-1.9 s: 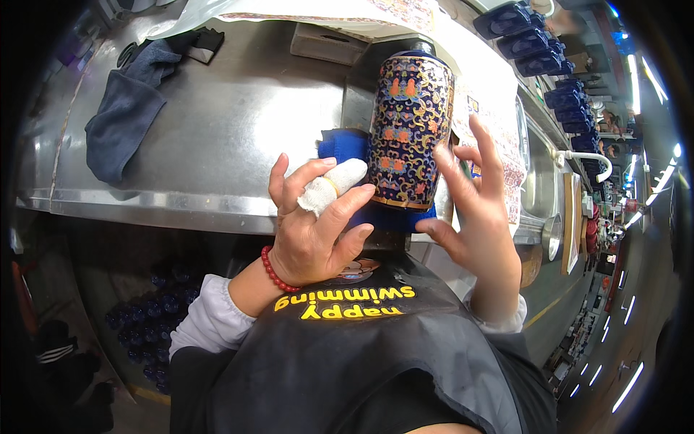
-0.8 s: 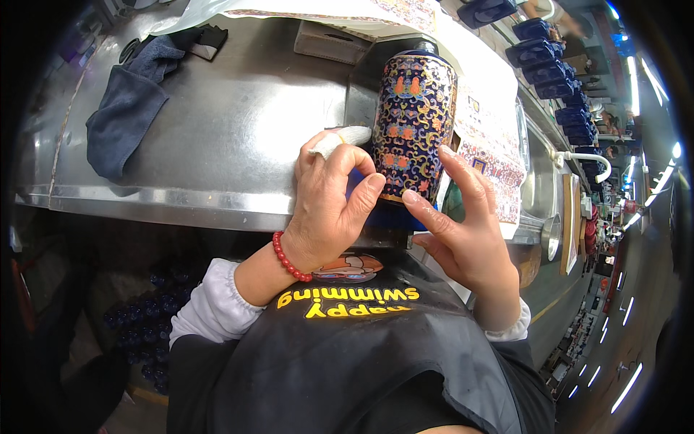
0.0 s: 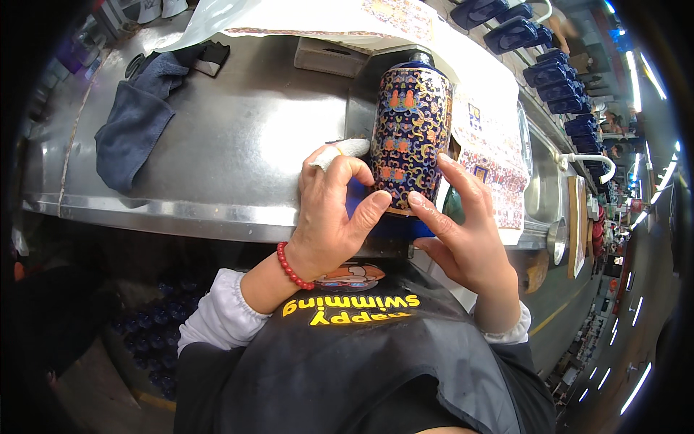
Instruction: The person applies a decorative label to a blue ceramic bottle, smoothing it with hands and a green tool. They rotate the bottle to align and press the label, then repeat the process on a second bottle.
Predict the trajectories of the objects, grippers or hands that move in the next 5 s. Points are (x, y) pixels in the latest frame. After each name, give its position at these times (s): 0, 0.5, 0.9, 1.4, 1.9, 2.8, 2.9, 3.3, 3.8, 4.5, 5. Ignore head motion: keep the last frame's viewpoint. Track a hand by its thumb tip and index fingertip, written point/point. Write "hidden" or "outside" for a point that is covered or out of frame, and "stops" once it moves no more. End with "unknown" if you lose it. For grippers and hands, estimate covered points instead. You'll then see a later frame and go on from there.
green scraper tool: (453, 206) (451, 205) (449, 204) (437, 210) hidden hidden hidden (441, 205) hidden hidden hidden
left hand: (387, 201)/(363, 179) (400, 223)/(392, 140) (392, 222)/(418, 167) (380, 211)/(405, 161) (405, 185)/(380, 99) (414, 161)/(387, 76) (414, 158)/(384, 73) (411, 153)/(383, 76) (418, 162)/(387, 72) (416, 227)/(388, 125) (405, 223)/(379, 128)
right hand: (427, 245)/(413, 198) (415, 222)/(436, 171) (409, 231)/(435, 184) (400, 237)/(418, 197) (431, 191)/(450, 143) (428, 167)/(446, 109) (426, 177)/(440, 119) (401, 245)/(417, 188) (405, 227)/(421, 172) (448, 207)/(458, 157) (427, 205)/(442, 162)

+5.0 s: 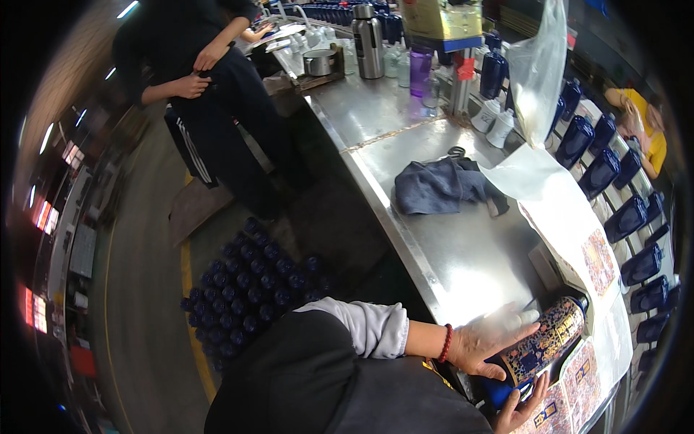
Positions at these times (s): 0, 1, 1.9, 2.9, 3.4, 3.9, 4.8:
blue ceramic bottle with ornate label: (542, 341) (534, 322) stops
left hand: (502, 380)/(537, 323) (488, 349)/(512, 344) (506, 376)/(547, 325) (528, 355)/(562, 303) (530, 350)/(563, 297) (533, 352)/(566, 301) (511, 370)/(552, 313)
right hand: (514, 389)/(542, 374) (490, 372)/(525, 354) (491, 373)/(536, 352) (536, 336)/(567, 314) (538, 334)/(569, 313) (537, 334)/(568, 313) (527, 345)/(560, 322)

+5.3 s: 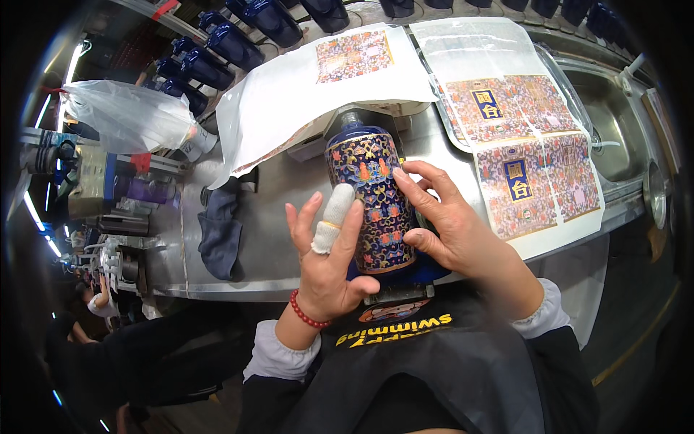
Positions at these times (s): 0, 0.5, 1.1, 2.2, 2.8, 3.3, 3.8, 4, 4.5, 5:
green scraper tool: hidden hidden (432, 235) (442, 253) (471, 244) (441, 260) hidden hidden hidden hidden
left hand: (390, 299)/(365, 214) (399, 287)/(368, 208) (410, 289)/(373, 206) (403, 304)/(382, 249) (401, 312)/(385, 268) (393, 300)/(380, 264) (412, 308)/(388, 251) (407, 304)/(356, 233) (428, 295)/(378, 217) (430, 291)/(380, 203)
right hand: (403, 239)/(395, 176) (402, 248)/(393, 184) (407, 262)/(398, 191) (428, 287)/(404, 253) (459, 261)/(447, 207) (438, 278)/(406, 254) (435, 267)/(411, 234) (435, 265)/(413, 228) stops

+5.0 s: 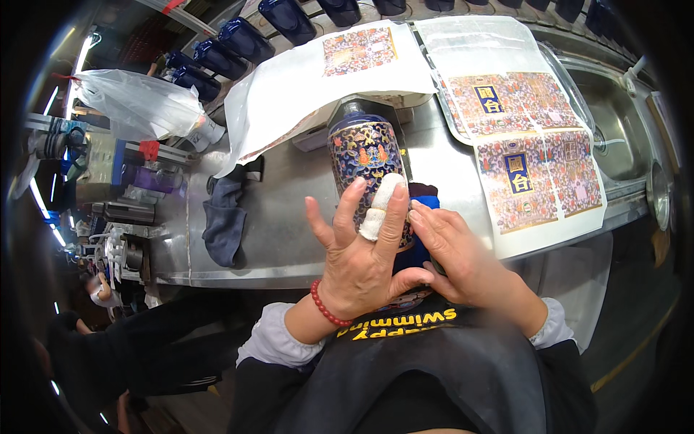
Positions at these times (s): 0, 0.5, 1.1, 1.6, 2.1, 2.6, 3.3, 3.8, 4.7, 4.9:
blue ceramic bottle with ornate label: (368, 174) (371, 180) (374, 179) (376, 184) (376, 183) (378, 185) (380, 185) (372, 183) stops
green scraper tool: hidden hidden hidden hidden (443, 260) (449, 231) (455, 190) (396, 277) (406, 203) (399, 269)
left hand: (428, 278)/(380, 189) (412, 255)/(351, 164) (416, 244)/(361, 147) (406, 225)/(358, 142) (409, 228)/(361, 133) (396, 205)/(360, 135) (419, 211)/(387, 125) (391, 256)/(333, 198) (392, 247)/(336, 192) (393, 247)/(337, 190)
right hand: (436, 258)/(412, 214) (435, 261)/(412, 215) (436, 262)/(413, 215) (436, 261)/(413, 215) (437, 262)/(414, 211) (479, 205)/(477, 151) (457, 177)/(462, 155) (395, 257)/(398, 249) (399, 218)/(396, 200) (420, 272)/(412, 266)

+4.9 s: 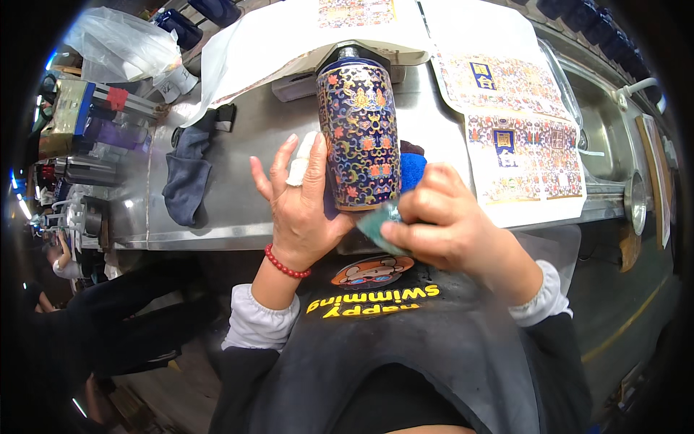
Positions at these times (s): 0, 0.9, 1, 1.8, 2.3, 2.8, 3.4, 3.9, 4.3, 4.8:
green scraper tool: (383, 227) (364, 153) (407, 214) (420, 178) (420, 179) (418, 194) (417, 192) (424, 195) (425, 196) (416, 241)
left hand: (373, 206)/(319, 137) (369, 199)/(326, 135) (373, 199)/(339, 138) (345, 205)/(322, 120) (355, 206)/(322, 121) (383, 218)/(345, 135) (364, 216)/(348, 171) (367, 224)/(377, 201) (375, 227)/(385, 204) (367, 227)/(362, 189)
right hand: (405, 232)/(400, 224) (387, 156)/(381, 141) (405, 186)/(405, 177) (392, 200)/(407, 127) (389, 202)/(405, 123) (409, 174)/(418, 160) (412, 180)/(418, 163) (421, 181)/(425, 165) (425, 184)/(428, 168) (412, 234)/(417, 215)

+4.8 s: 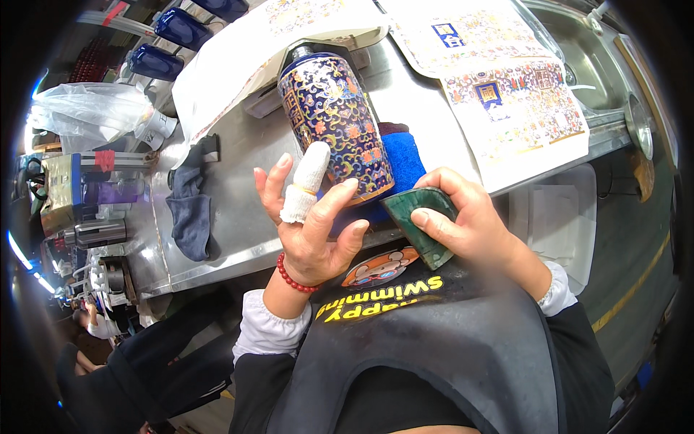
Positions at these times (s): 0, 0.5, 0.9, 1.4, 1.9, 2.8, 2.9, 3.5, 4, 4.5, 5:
green scraper tool: (422, 222) (417, 230) (419, 227) (418, 227) (432, 215) (383, 172) (372, 143) (333, 92) (331, 186) (373, 73) (396, 73)
left hand: (367, 220)/(352, 184) (367, 219)/(354, 184) (366, 218)/(353, 186) (386, 223)/(382, 192) (389, 215)/(400, 195) (355, 196)/(301, 153) (355, 197)/(301, 153) (370, 196)/(297, 148) (371, 199)/(293, 148) (355, 158)/(295, 75) (310, 148)/(292, 84)
right hand: (416, 216)/(416, 195) (411, 218)/(409, 207) (413, 216)/(410, 203) (413, 217)/(409, 200) (429, 203)/(428, 189) (389, 201)/(375, 179) (388, 189)/(372, 169) (356, 122)/(330, 109) (345, 154)/(318, 149) (365, 59)/(365, 59) (388, 54)/(385, 53)

